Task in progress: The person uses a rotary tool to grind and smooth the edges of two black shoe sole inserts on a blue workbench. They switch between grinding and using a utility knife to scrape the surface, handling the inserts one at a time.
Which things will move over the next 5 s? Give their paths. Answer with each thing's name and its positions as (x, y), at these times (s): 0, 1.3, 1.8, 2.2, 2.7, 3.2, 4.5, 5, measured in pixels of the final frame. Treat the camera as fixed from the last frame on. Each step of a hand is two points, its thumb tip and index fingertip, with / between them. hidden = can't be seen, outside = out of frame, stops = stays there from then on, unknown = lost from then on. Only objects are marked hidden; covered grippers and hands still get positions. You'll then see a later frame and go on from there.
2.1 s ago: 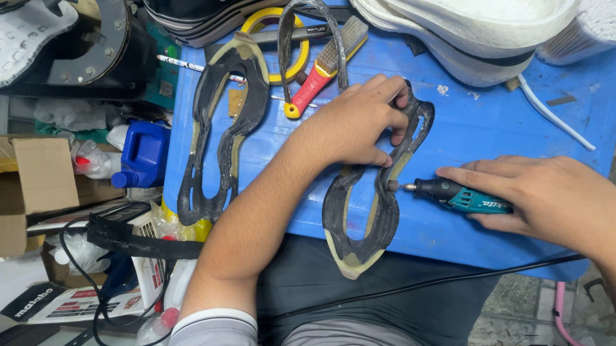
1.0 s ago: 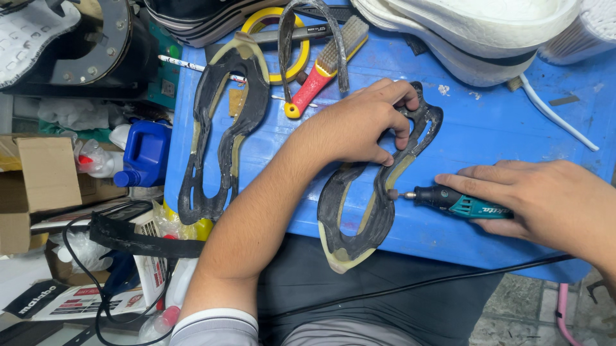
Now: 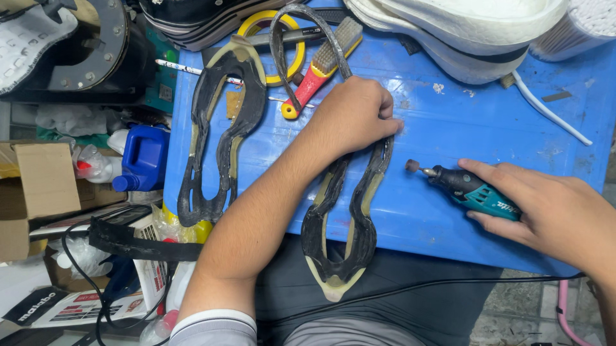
teal rotary tool: (478, 193) (457, 172) (457, 172) (452, 186) (455, 177) (453, 183) (453, 182) (445, 193)
left hand: (398, 127)/(375, 124) (406, 124)/(383, 127) (406, 123)/(383, 125) (407, 123)/(382, 125) (405, 126)/(386, 122) (408, 125)/(392, 117) stops
right hand: (469, 218)/(462, 163) (460, 196)/(440, 145) (459, 196)/(440, 143) (461, 208)/(430, 156) (462, 201)/(438, 149) (460, 206)/(435, 154) (456, 207)/(439, 156) (453, 217)/(432, 166)

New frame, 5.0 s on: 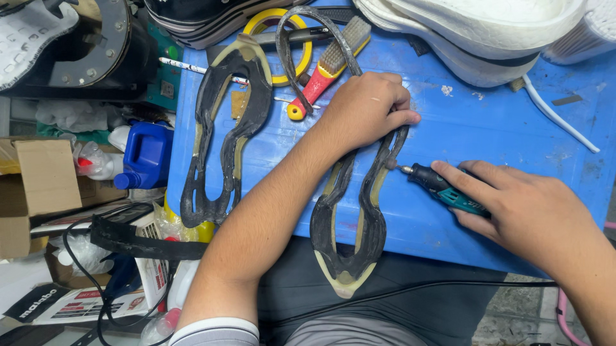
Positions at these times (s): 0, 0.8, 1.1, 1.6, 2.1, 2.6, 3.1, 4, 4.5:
teal rotary tool: (450, 193) (449, 194) (461, 183) (456, 189) stops
right hand: (458, 217)/(438, 166) (457, 218)/(438, 167) (465, 209)/(449, 155) (461, 213)/(441, 161) stops

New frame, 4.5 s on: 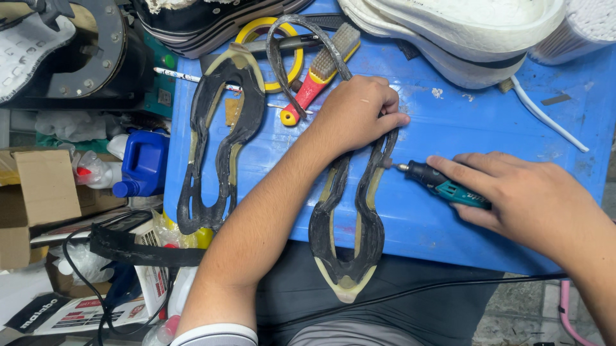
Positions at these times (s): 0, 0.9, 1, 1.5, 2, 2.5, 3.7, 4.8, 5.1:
teal rotary tool: (449, 188) (452, 176) (452, 177) (452, 175) (453, 181) (450, 184) (445, 195) (496, 247) (507, 231)
left hand: (406, 122)/(387, 116) (403, 121)/(379, 117) (403, 121)/(379, 118) (404, 123)/(379, 118) (404, 122)/(379, 118) (404, 123)/(379, 118) (404, 121)/(380, 116) (381, 100)/(404, 85) (388, 115)/(393, 95)
right hand: (458, 210)/(432, 160) (461, 198)/(436, 147) (461, 198)/(436, 147) (458, 197)/(436, 146) (460, 203)/(438, 153) (459, 206)/(436, 156) (455, 219)/(429, 169) (490, 263)/(463, 207) (524, 241)/(487, 189)

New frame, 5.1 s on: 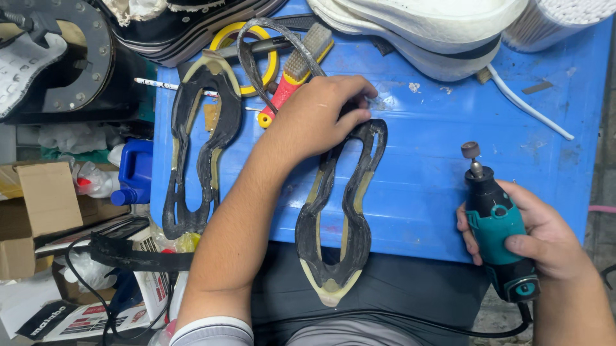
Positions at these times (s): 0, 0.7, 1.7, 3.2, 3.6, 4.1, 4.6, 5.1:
teal rotary tool: (498, 229) (490, 227) (435, 174) (432, 179) stops
black shoe sole insert: (339, 207) (338, 206) (341, 184) (313, 183) stops
left hand: (365, 115)/(369, 95) (368, 129)/(370, 124) (355, 96)/(360, 80) (359, 102)/(355, 85) (359, 101)/(351, 89) stops
right hand: (514, 239)/(477, 185) (494, 234)/(474, 170) (425, 178)/(405, 124) (422, 184)/(398, 137) stops

